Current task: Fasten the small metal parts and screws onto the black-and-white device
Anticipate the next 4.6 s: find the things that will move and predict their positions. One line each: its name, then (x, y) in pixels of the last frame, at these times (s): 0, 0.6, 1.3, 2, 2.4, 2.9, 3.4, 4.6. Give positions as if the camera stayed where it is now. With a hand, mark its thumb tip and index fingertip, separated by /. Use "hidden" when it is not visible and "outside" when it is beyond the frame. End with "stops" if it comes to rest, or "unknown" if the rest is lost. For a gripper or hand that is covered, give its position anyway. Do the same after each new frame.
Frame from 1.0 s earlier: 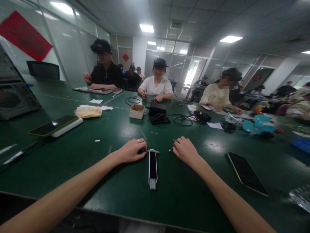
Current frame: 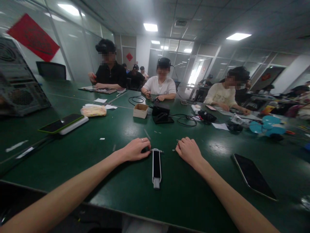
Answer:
small silver nut: (173, 150) (173, 150) (173, 150) (167, 152) hidden hidden hidden hidden
left hand: (149, 153)/(149, 151) (149, 153)/(149, 151) (149, 152)/(149, 151) (152, 153)/(152, 150) (158, 157)/(157, 155) (156, 149)/(156, 148) (150, 146)/(153, 146) (150, 152)/(150, 150)
right hand: (177, 145)/(179, 147) (178, 147)/(178, 149) (177, 146)/(179, 146) (169, 149)/(168, 151) (160, 155)/(159, 158) (161, 157)/(155, 149) (162, 154)/(157, 147) (164, 152)/(163, 153)

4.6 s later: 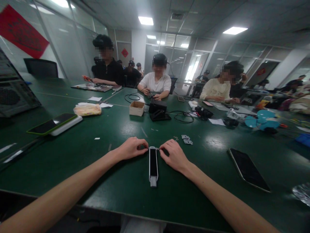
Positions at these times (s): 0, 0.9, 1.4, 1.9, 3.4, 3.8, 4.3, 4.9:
right hand: (161, 150)/(160, 151) (178, 141)/(175, 141) (181, 140)/(177, 139) (181, 143)/(177, 143) (172, 149)/(169, 150) (173, 151)/(172, 151) (175, 150)/(174, 151) (176, 147)/(175, 148)

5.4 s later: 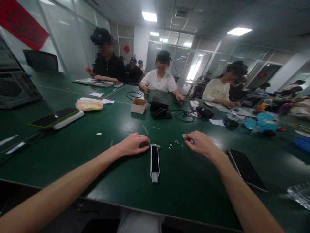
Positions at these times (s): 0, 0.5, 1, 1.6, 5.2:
left hand: (148, 148)/(148, 146) (148, 148)/(148, 146) (148, 148)/(149, 146) (154, 149)/(153, 145) (143, 140)/(143, 141)
right hand: (186, 141)/(185, 142) (183, 146)/(182, 147) (182, 145)/(184, 147) (161, 150)/(160, 152) unknown

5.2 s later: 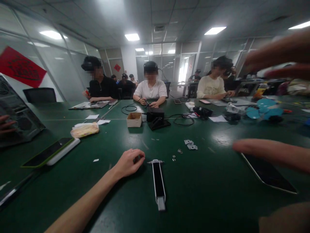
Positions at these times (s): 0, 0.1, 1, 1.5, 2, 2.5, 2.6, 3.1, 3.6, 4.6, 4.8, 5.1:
left hand: (144, 159)/(145, 160) (143, 159)/(145, 160) (145, 163)/(149, 164) (147, 163)/(150, 163) (148, 164)/(150, 163) (151, 165)/(152, 162) stops

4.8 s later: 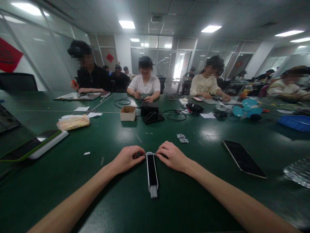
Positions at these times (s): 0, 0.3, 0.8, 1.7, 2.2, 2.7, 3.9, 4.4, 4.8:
left hand: (144, 157)/(145, 155) (144, 157)/(145, 155) (144, 157)/(145, 155) (143, 156)/(144, 156) (143, 157)/(145, 155) (143, 157)/(145, 153) (143, 156)/(145, 157) (135, 154)/(134, 156) (137, 154)/(138, 156)
right hand: (157, 155)/(156, 155) (157, 155)/(156, 156) (165, 147)/(163, 147) (167, 152)/(165, 153) (166, 159)/(167, 159) (158, 157)/(155, 156) (149, 156)/(146, 157) (156, 153)/(152, 152) (157, 154)/(155, 154)

